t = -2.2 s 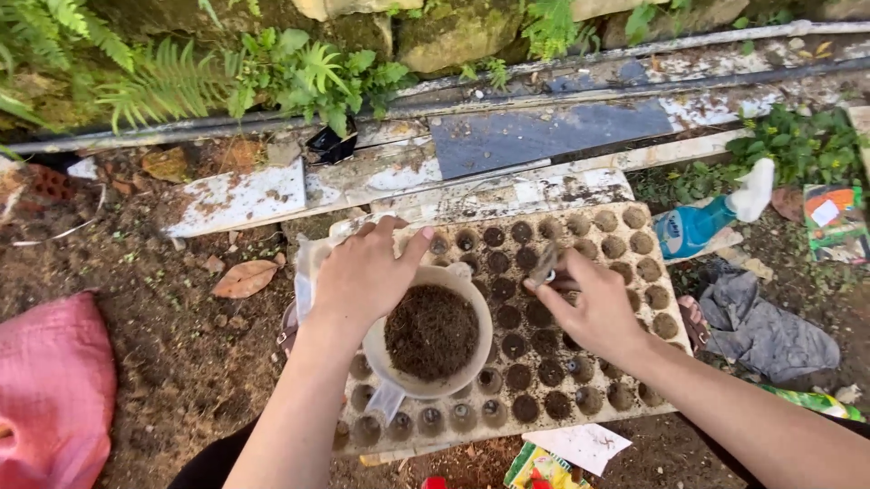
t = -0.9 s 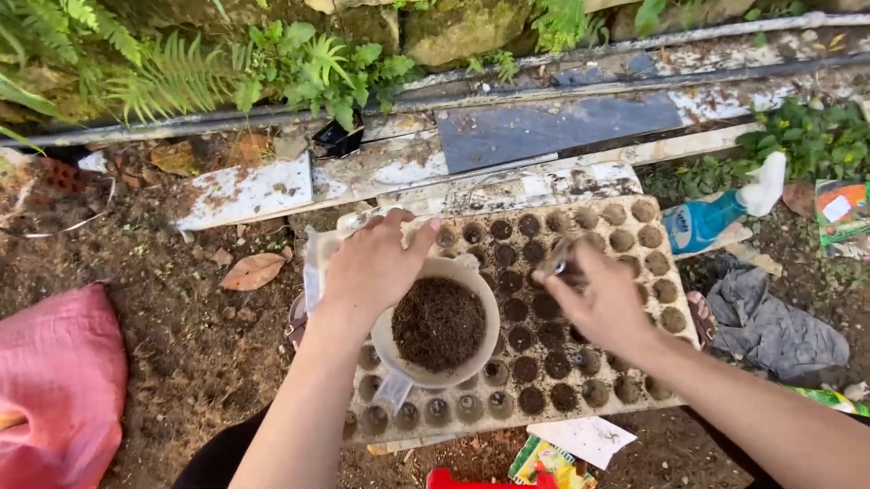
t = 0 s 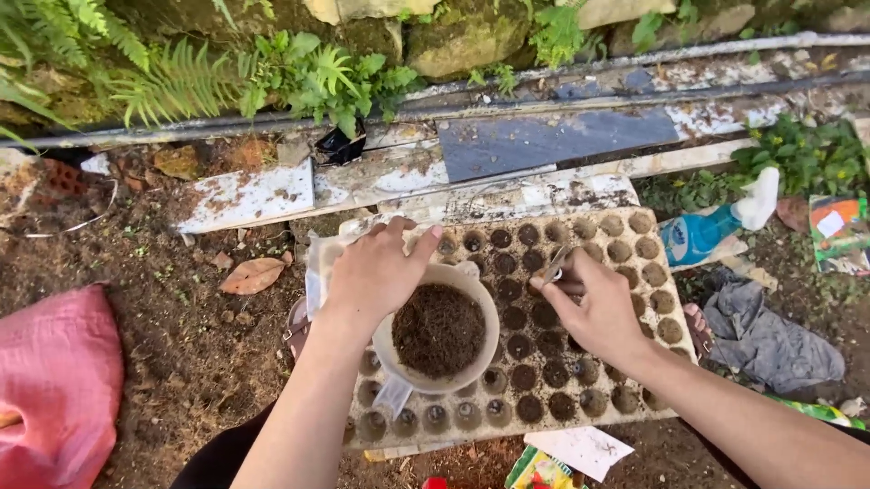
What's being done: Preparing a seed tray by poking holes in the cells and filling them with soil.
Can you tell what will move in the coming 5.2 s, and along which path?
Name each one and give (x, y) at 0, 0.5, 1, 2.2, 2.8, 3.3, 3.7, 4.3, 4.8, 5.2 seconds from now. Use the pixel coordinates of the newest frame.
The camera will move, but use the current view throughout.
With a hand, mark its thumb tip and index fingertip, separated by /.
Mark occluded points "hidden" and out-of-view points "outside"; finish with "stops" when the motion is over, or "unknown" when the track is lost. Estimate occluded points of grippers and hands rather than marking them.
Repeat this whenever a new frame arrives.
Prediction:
small metal trowel with wooden handle: (555, 272) (556, 263) (550, 260) (562, 272) (557, 266) (557, 266) (555, 275) (561, 263) (552, 271) (593, 257)
right hand: (543, 283)/(557, 274) (547, 275)/(552, 266) (541, 277)/(548, 267) (552, 285)/(561, 274) (541, 277)/(550, 266) (542, 277)/(551, 265) (540, 284)/(547, 272) (546, 273)/(552, 259) (541, 284)/(545, 268) (570, 274)/(575, 268)

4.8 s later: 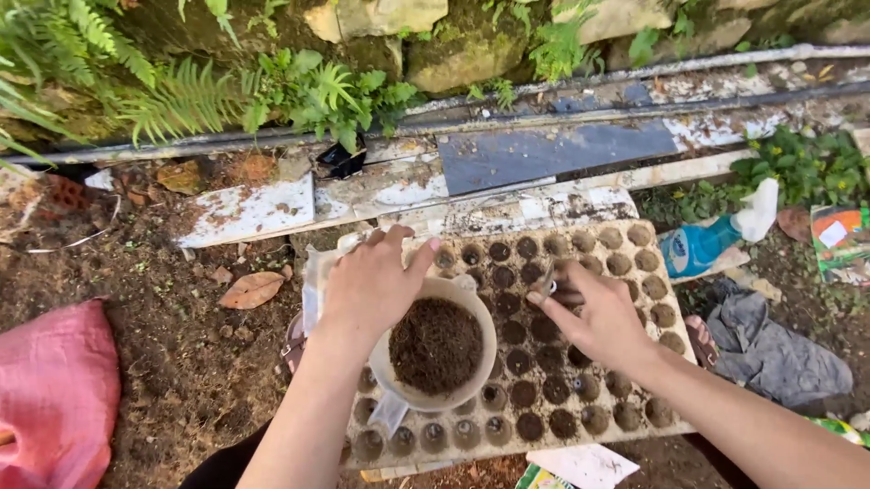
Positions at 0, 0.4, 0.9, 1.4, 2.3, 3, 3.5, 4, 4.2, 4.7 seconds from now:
small metal trowel with wooden handle: (551, 284) (591, 270) (593, 313) (578, 326) (577, 318) (574, 317) (571, 311) (599, 322) (599, 361) (601, 349)
left hand: (430, 238)/(406, 240) (433, 244)/(410, 244) (452, 253)/(454, 240) (428, 266)/(427, 256) (421, 262)/(421, 252) (425, 259)/(422, 248) (420, 253)/(417, 242) (411, 249)/(403, 233) (410, 251)/(403, 235) (417, 251)/(409, 234)
right hand: (540, 297)/(544, 280) (568, 287)/(573, 281) (598, 331)/(593, 330) (569, 335)/(567, 324) (567, 330)/(566, 319) (556, 328)/(561, 320) (560, 323)/(564, 315) (606, 342)/(612, 361) (608, 377)/(601, 358) (608, 363)/(614, 368)

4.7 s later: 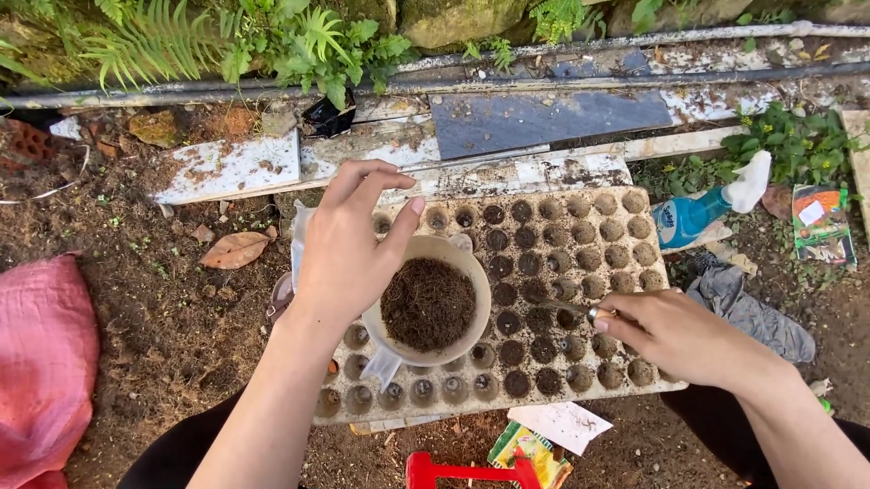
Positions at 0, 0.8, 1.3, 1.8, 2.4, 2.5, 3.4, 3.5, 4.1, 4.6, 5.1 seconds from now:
small metal trowel with wooden handle: (591, 312) (605, 269) (583, 247) (553, 260) (548, 265) (553, 264) (567, 258) (560, 258) (564, 265) (552, 276) (555, 269)
left hand: (415, 203)/(406, 186) (421, 207)/(409, 187) (414, 221)/(407, 197) (411, 220)/(403, 196) (414, 219)/(404, 195) (411, 219)/(402, 198) (406, 223)/(396, 198) (407, 225)/(396, 196) (407, 221)/(398, 201) (417, 220)/(403, 199) (415, 219)/(403, 198)
right hand: (597, 325)/(603, 330) (613, 289)/(598, 280) (570, 264)/(567, 240) (551, 273)/(542, 260) (542, 281)/(538, 261) (545, 282)/(537, 264) (556, 271)/(553, 258) (554, 276)/(552, 264) (553, 275)/(557, 261) (544, 288)/(546, 275) (543, 282)/(546, 271)

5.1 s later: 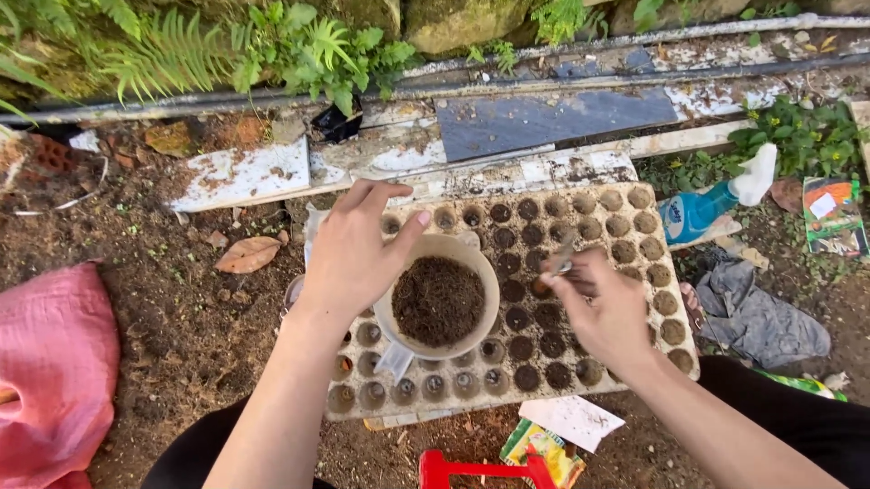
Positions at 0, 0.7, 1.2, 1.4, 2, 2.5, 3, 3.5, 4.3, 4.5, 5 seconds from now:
left hand: (424, 217)/(412, 197) (421, 203)/(403, 188) (422, 203)/(408, 192) (429, 203)/(412, 190) (430, 202)/(418, 192) (432, 201)/(419, 191) (436, 203)/(423, 192) (440, 200)/(423, 191) (439, 197)/(421, 171) stops
right hand: (550, 277)/(552, 266) (547, 281)/(553, 269) (549, 281)/(556, 274) (554, 286)/(561, 277) (559, 270)/(566, 261) (558, 273)/(563, 262) (557, 276)/(562, 269) (547, 268)/(564, 261) (561, 279)/(570, 271) (557, 282)/(558, 270) (554, 273)/(569, 268)

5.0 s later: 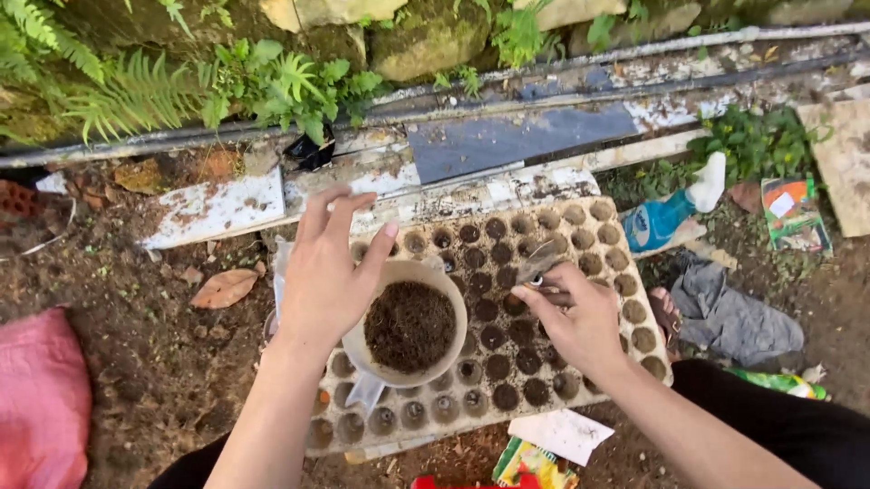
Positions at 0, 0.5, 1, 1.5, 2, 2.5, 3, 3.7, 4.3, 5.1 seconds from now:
small metal trowel with wooden handle: (537, 276) (529, 287) (529, 286) (534, 278) (525, 283) (529, 290) (526, 287) (532, 283) (516, 285) (509, 292)
right hand: (521, 290)/(535, 284) (514, 297)/(531, 288) (515, 301)/(529, 289) (523, 296)/(540, 285) (507, 297)/(525, 286) (502, 296)/(522, 290) (515, 301)/(530, 294) (516, 295)/(528, 285) (510, 301)/(523, 290) (510, 306)/(518, 297)

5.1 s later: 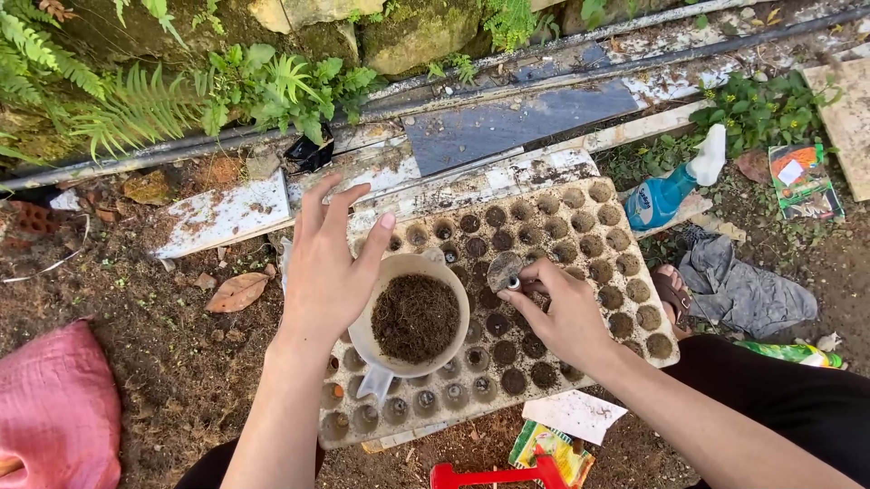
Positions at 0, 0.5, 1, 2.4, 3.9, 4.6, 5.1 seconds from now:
small metal trowel with wooden handle: (511, 280) (515, 275) (534, 264) (537, 270) stops
right hand: (513, 294)/(520, 284) (512, 288)/(513, 281) (524, 283)/(529, 285) (530, 288)/(535, 291) (521, 284)/(526, 288) (529, 284)/(539, 288) (512, 285)/(535, 297)

